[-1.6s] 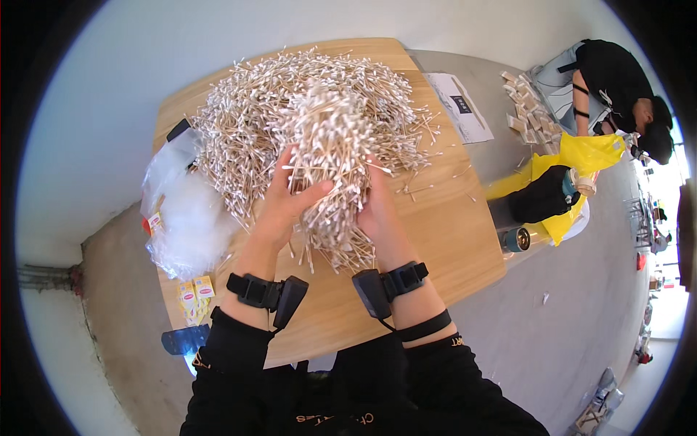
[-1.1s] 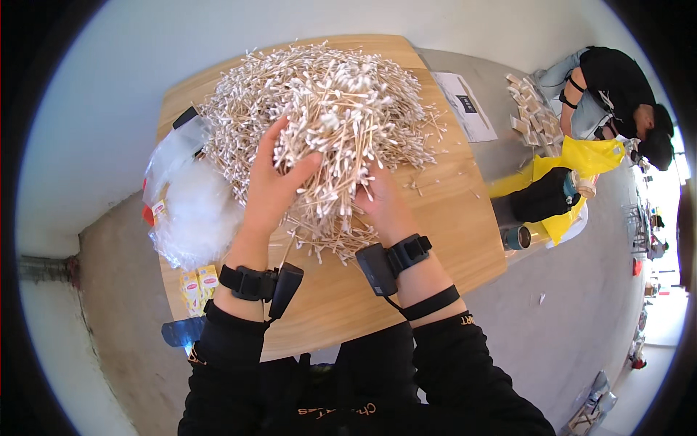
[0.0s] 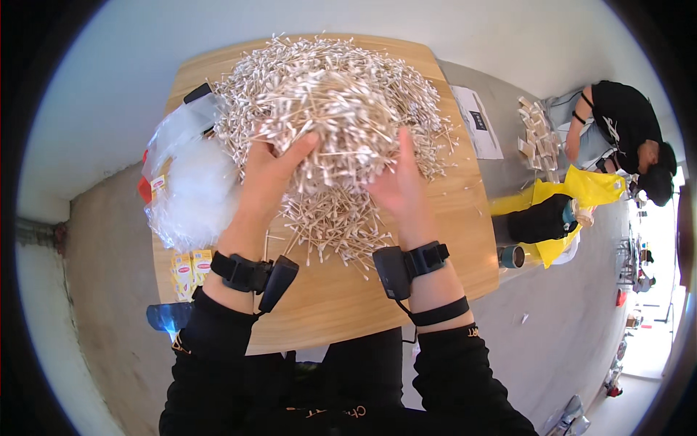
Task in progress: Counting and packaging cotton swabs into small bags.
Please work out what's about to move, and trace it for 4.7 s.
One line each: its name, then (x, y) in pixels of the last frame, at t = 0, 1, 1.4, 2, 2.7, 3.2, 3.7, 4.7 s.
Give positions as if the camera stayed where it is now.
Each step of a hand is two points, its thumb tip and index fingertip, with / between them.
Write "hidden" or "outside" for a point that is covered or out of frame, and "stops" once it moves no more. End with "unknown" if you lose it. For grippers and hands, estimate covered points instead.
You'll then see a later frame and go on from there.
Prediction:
pile of cotton swabs: (327, 128) (331, 144) (331, 144) (332, 133) (336, 115) (339, 130) (336, 129) (333, 148)
left hand: (315, 138)/(299, 122) (275, 240)/(250, 212) (310, 267)/(255, 224) (303, 183)/(315, 181) (321, 151)/(323, 139) (297, 135)/(308, 140) (295, 124)/(310, 124) (289, 210)/(263, 188)
right hand: (404, 130)/(372, 127) (436, 176)/(443, 166) (465, 179)/(474, 176) (385, 145)/(395, 144) (401, 147)/(391, 123) (384, 120)/(378, 122) (391, 111)/(386, 106) (382, 260)/(420, 216)

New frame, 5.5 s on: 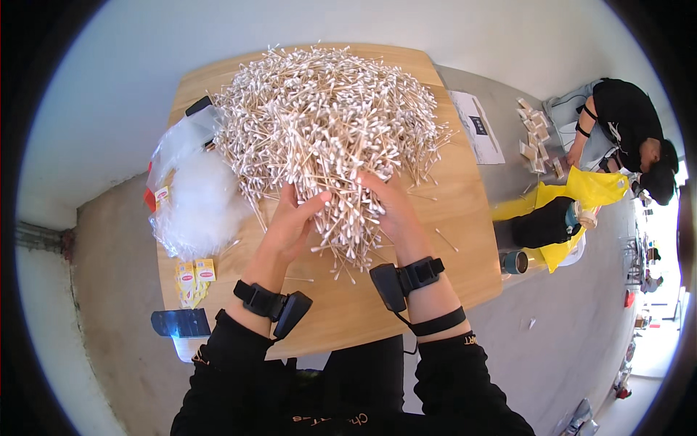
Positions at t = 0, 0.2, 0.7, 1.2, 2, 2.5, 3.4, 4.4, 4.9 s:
pile of cotton swabs: (330, 136) (334, 131) (330, 115) (328, 132) (329, 147) (327, 129) (318, 140) stops
left hand: (329, 194)/(310, 173) (306, 169)/(317, 158) (296, 117)/(310, 113) (288, 144)/(296, 140) (335, 315)/(305, 254) (327, 224)/(305, 178) (324, 294)/(318, 262) (293, 298)/(299, 294) (291, 295)/(298, 300)
right hand: (357, 177)/(367, 155) (375, 165)/(381, 149) (382, 129)/(384, 103) (409, 131)/(405, 125) (439, 230)/(455, 220) (368, 187)/(377, 174) (379, 176)/(384, 176) (327, 269)/(318, 265) (324, 271)/(318, 265)

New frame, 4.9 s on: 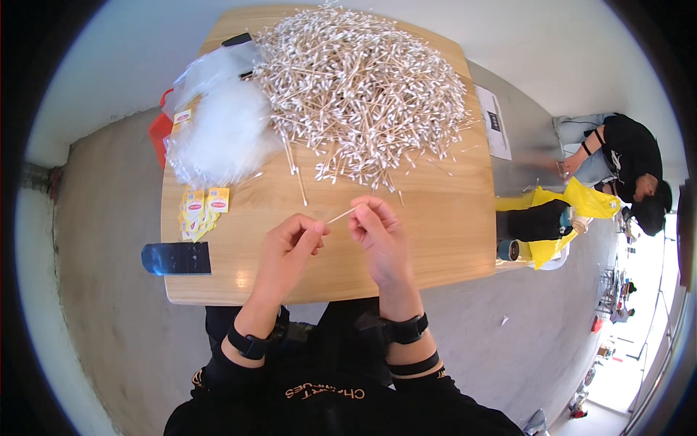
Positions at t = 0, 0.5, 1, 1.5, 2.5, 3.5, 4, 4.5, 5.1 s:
single cotton swab: (341, 215) (347, 215) (347, 216) (347, 217) (347, 220) (345, 227) (346, 227) (345, 226) (337, 241)
left hand: (323, 228)/(327, 235) (331, 232)/(327, 232) (334, 229)/(337, 233) (332, 228)/(334, 232) (336, 232)/(336, 235) (337, 239)/(331, 241) (338, 237)/(339, 240) (336, 235)/(337, 239) (332, 252)/(326, 245)
right hand: (362, 208)/(355, 202) (362, 210)/(346, 203) (359, 211)/(345, 204) (362, 213)/(353, 210) (361, 215)/(351, 211) (357, 216)/(347, 214) (356, 220)/(349, 213) (357, 217)/(345, 214) (349, 232)/(335, 233)

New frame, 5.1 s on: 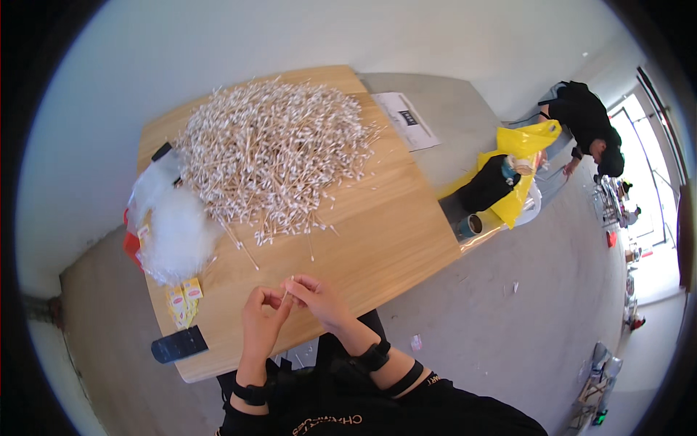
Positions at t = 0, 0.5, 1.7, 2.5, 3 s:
single cotton swab: (286, 292) (362, 318) (410, 345) (407, 339) (410, 331)
left hand: (286, 302)/(279, 298) (254, 347)/(249, 339) (226, 393)/(222, 375) (229, 386)/(222, 365) (244, 392)/(240, 376)
right hand: (292, 281)/(283, 286) (368, 317)/(358, 320) (409, 341)/(406, 339) (406, 337)/(402, 334) (407, 332)/(405, 326)

